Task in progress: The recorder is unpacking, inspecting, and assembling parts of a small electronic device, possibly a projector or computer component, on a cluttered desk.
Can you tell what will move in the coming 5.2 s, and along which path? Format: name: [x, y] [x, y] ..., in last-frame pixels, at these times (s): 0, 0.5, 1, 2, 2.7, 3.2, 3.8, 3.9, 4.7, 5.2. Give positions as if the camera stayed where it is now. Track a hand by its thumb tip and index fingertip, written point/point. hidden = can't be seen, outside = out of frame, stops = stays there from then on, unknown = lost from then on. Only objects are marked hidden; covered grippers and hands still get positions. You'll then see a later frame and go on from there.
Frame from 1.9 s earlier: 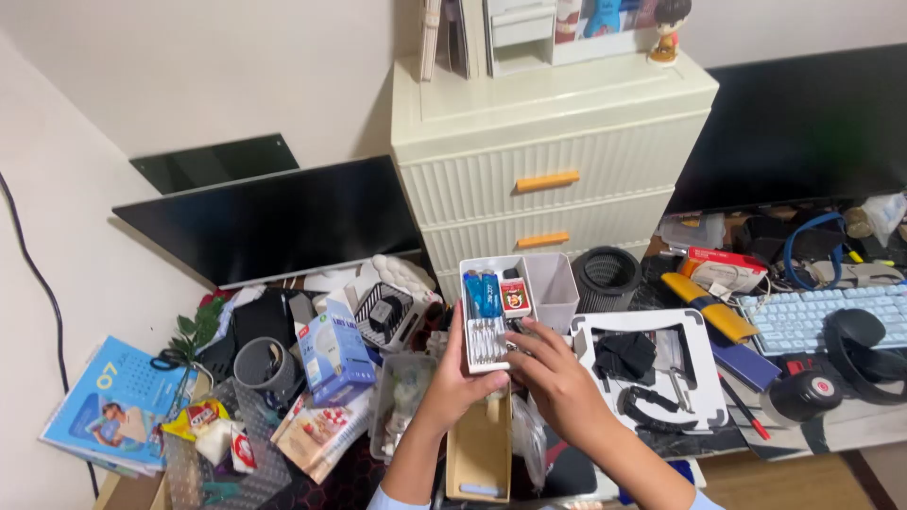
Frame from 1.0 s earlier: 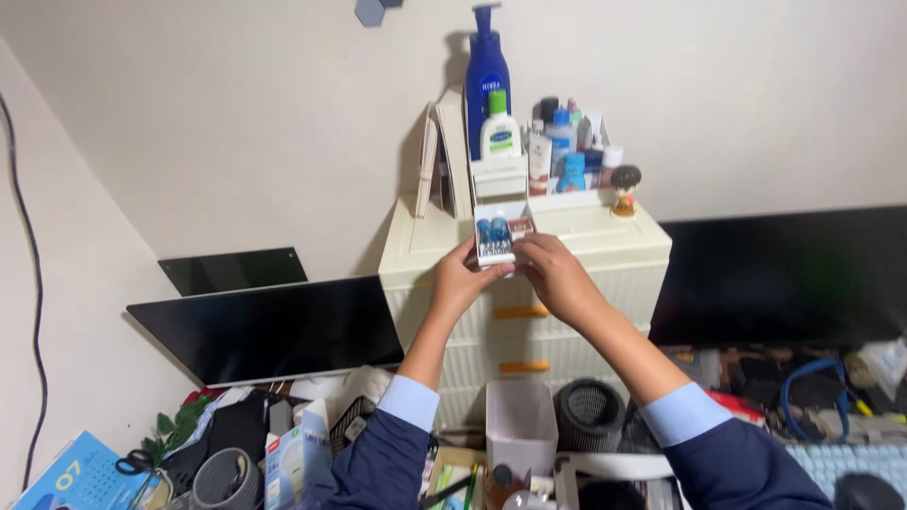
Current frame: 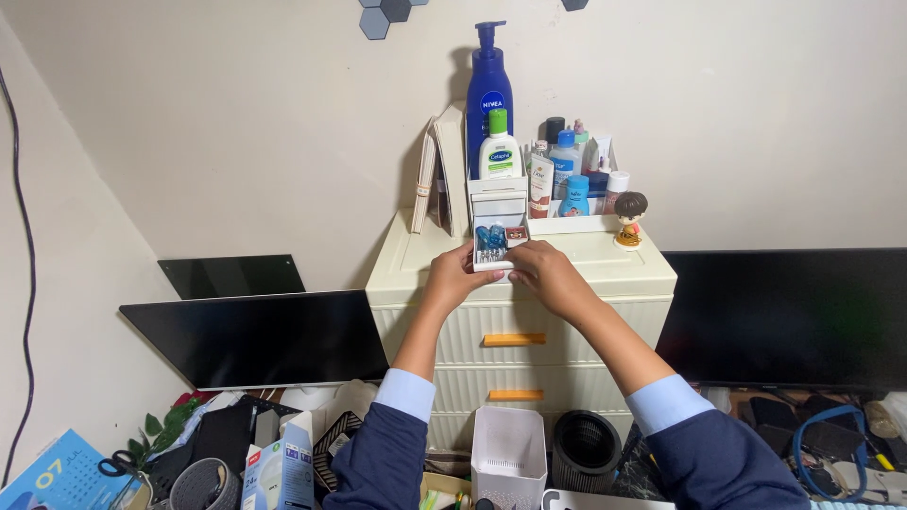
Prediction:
small white organizer drawer with supplies: [499, 246] [500, 233] [507, 226] [507, 217] hidden hidden hidden hidden hidden hidden
left hand: [501, 274]/[493, 249] [493, 253]/[468, 235] [497, 246]/[501, 231] [493, 261]/[504, 241] [401, 421]/[418, 399] [362, 500]/[370, 493] [369, 506]/[371, 500] [373, 502]/[373, 499] [370, 501]/[371, 490] [355, 503]/[346, 487]
right hand: [513, 277]/[507, 259] [519, 256]/[524, 251] [523, 247]/[521, 231] [523, 255]/[512, 237] [438, 409]/[428, 398] [386, 503]/[379, 491] [395, 508]/[374, 492] [397, 506]/[380, 496] [395, 508]/[381, 508] outside

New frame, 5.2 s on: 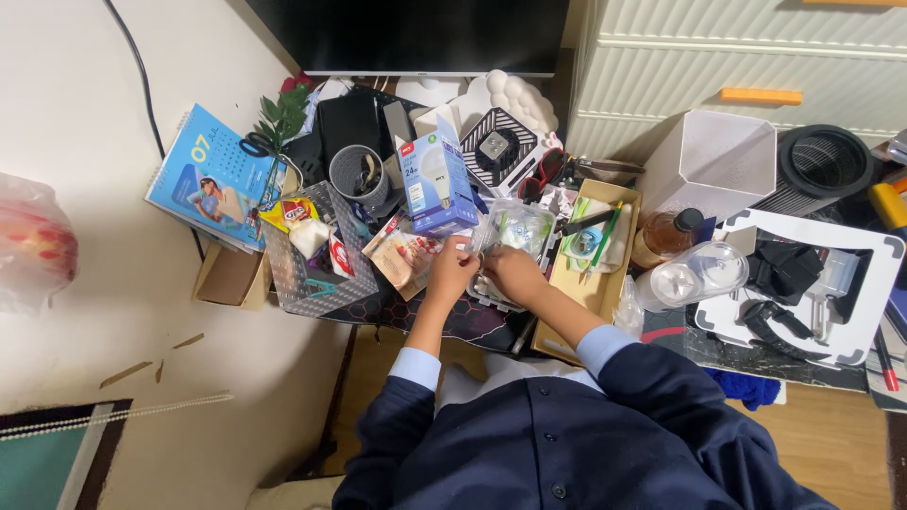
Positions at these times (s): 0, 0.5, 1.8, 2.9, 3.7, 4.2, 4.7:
thin miniature figurine accessory stick: hidden hidden hidden hidden [519, 249] [515, 250] [544, 203]
small clear plastic packet: [473, 246] [466, 254] [507, 251] [505, 247] [507, 252] [500, 245] [519, 250]
left hand: [477, 257]/[466, 242] [474, 265]/[463, 248] [509, 265]/[511, 239] [509, 258]/[502, 234] [516, 265]/[517, 257] [498, 239]/[494, 237] [515, 256]/[530, 241]
right hand: [485, 274]/[488, 267] [485, 277]/[487, 275] [524, 244]/[512, 248] [514, 263]/[510, 247] [517, 260]/[518, 241] [522, 247]/[515, 255] [551, 216]/[539, 200]

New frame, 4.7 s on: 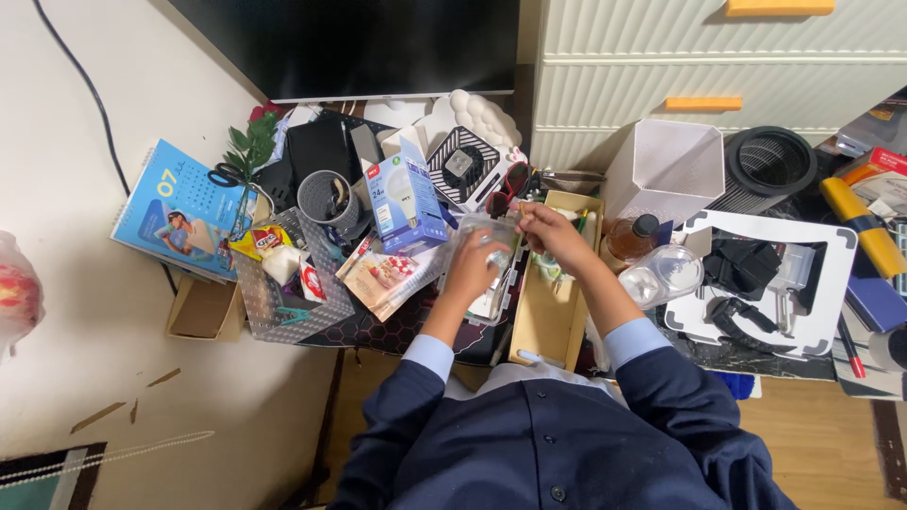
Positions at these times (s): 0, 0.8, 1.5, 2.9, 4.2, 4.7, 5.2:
thin miniature figurine accessory stick: [516, 210] [501, 225] [500, 238] hidden [520, 224] [525, 239] [523, 246]
left hand: [492, 263]/[505, 247] [498, 289]/[492, 246] [492, 282]/[484, 238] [471, 271]/[487, 241] [474, 264]/[482, 242] [464, 275]/[465, 249] [466, 273]/[465, 259]
right hand: [524, 222]/[511, 207] [515, 251]/[505, 223] [510, 264]/[499, 241] [498, 276]/[495, 246] [531, 235]/[523, 225] [529, 245]/[523, 229] [524, 252]/[522, 236]

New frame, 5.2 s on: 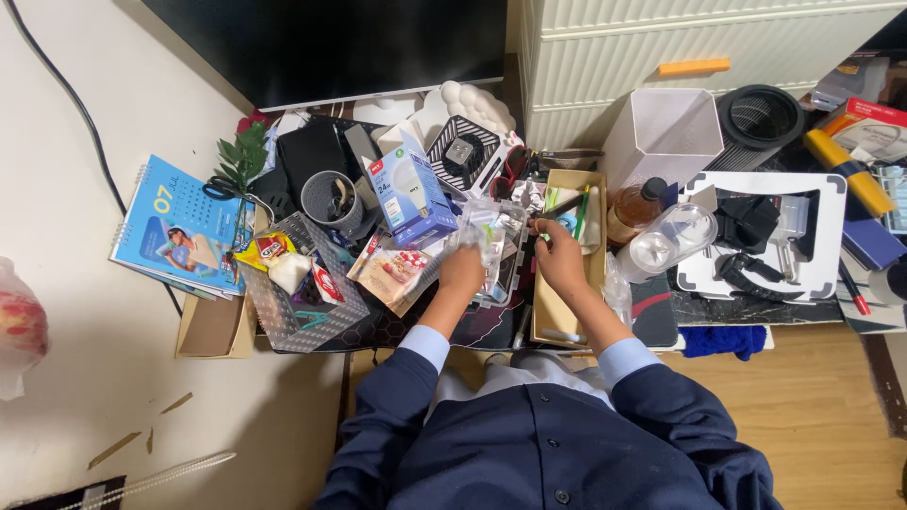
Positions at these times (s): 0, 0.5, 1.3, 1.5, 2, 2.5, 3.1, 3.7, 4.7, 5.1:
thin miniature figurine accessory stick: [537, 232] [527, 235] [512, 239] [508, 240] [520, 239] [603, 174] [815, 36] outside outside outside
bunch of clear plastic bags of small parts: [482, 231] [486, 221] [497, 221] [487, 225] [496, 239] [500, 283] [500, 283] hidden hidden hidden
left hand: [477, 266]/[474, 252] [494, 271]/[498, 220] [487, 244]/[489, 201] [495, 242]/[488, 215] [503, 228]/[500, 212] [597, 173]/[605, 158] [802, 67]/[812, 24] outside outside outside
right hand: [539, 239]/[535, 222] [524, 249]/[518, 233] [516, 262]/[505, 245] [523, 248]/[511, 239] [520, 237]/[519, 231] [605, 180]/[610, 169] [818, 43]/[824, 41] outside outside outside

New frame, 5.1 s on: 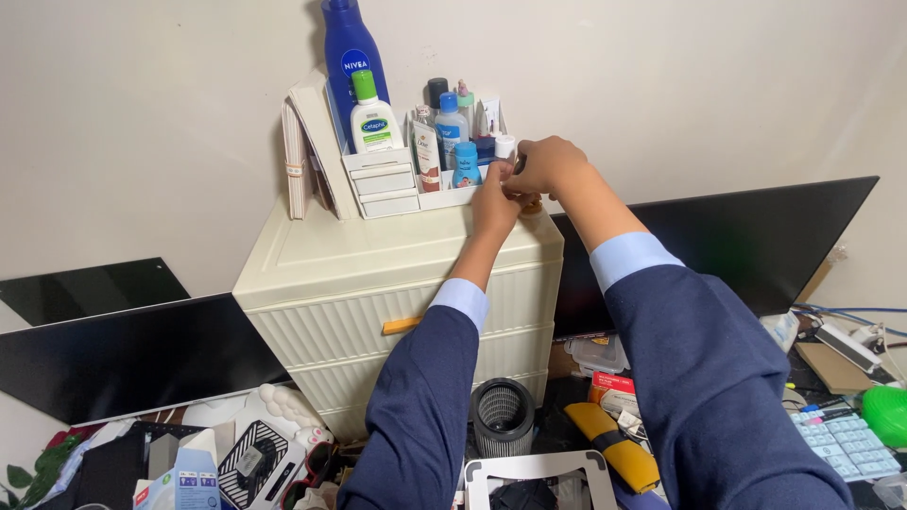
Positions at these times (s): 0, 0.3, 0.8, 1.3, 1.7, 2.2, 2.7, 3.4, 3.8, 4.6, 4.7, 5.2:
thin miniature figurine accessory stick: [524, 168] [532, 174] [543, 183] [548, 184] [539, 186] [542, 185] [543, 184] [533, 184] [528, 188] hidden hidden hidden
left hand: [534, 192]/[511, 173] [521, 198]/[513, 184] [527, 196]/[521, 183] [521, 189]/[521, 184] [511, 187]/[516, 190] [514, 188]/[512, 181] [514, 191]/[513, 183] [507, 190]/[507, 186] [504, 198]/[505, 192] [520, 188]/[507, 191] [519, 190]/[511, 171] [516, 190]/[506, 170]
right hand: [506, 190]/[527, 172] [509, 196]/[527, 173] [551, 187]/[541, 163] [544, 187]/[544, 172] [534, 187]/[533, 187] [528, 191]/[530, 177] [533, 195]/[534, 179] [530, 185]/[536, 185] [539, 200]/[537, 191] [525, 188]/[528, 180] [529, 187]/[529, 165] [541, 194]/[547, 155]

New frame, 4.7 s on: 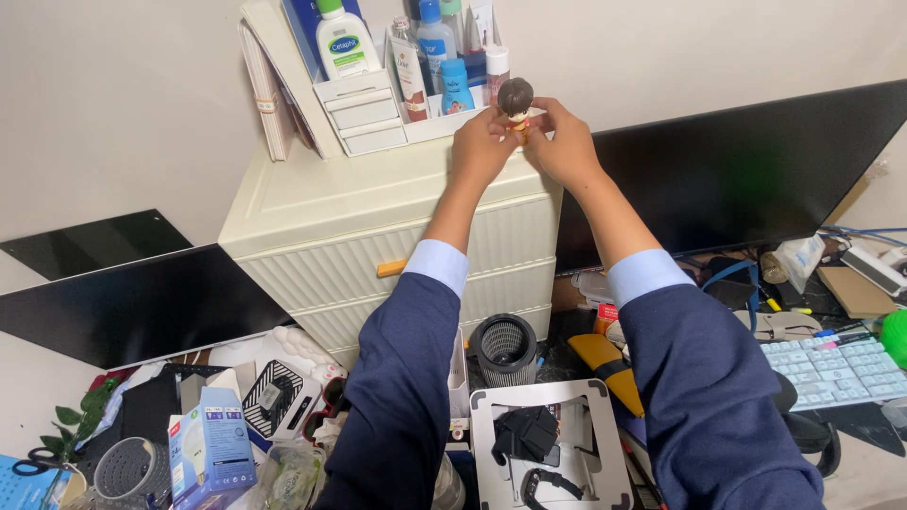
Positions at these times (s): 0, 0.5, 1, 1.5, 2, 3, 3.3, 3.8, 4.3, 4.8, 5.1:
small brown-haired figurine: [516, 111] [535, 116] [535, 116] hidden hidden hidden hidden hidden hidden hidden hidden
left hand: [519, 133]/[509, 112] [515, 134]/[503, 110] [486, 198]/[488, 177] [424, 356]/[422, 325] [368, 442]/[363, 410] [378, 478]/[374, 428] [382, 458]/[370, 416] [406, 457]/[397, 418] [412, 455]/[403, 418] stops
right hand: [531, 129]/[529, 103] [544, 137]/[550, 90] [502, 206]/[500, 191] [447, 334]/[444, 327] [434, 412]/[430, 400] [365, 486]/[353, 467] [419, 459]/[411, 443] stops

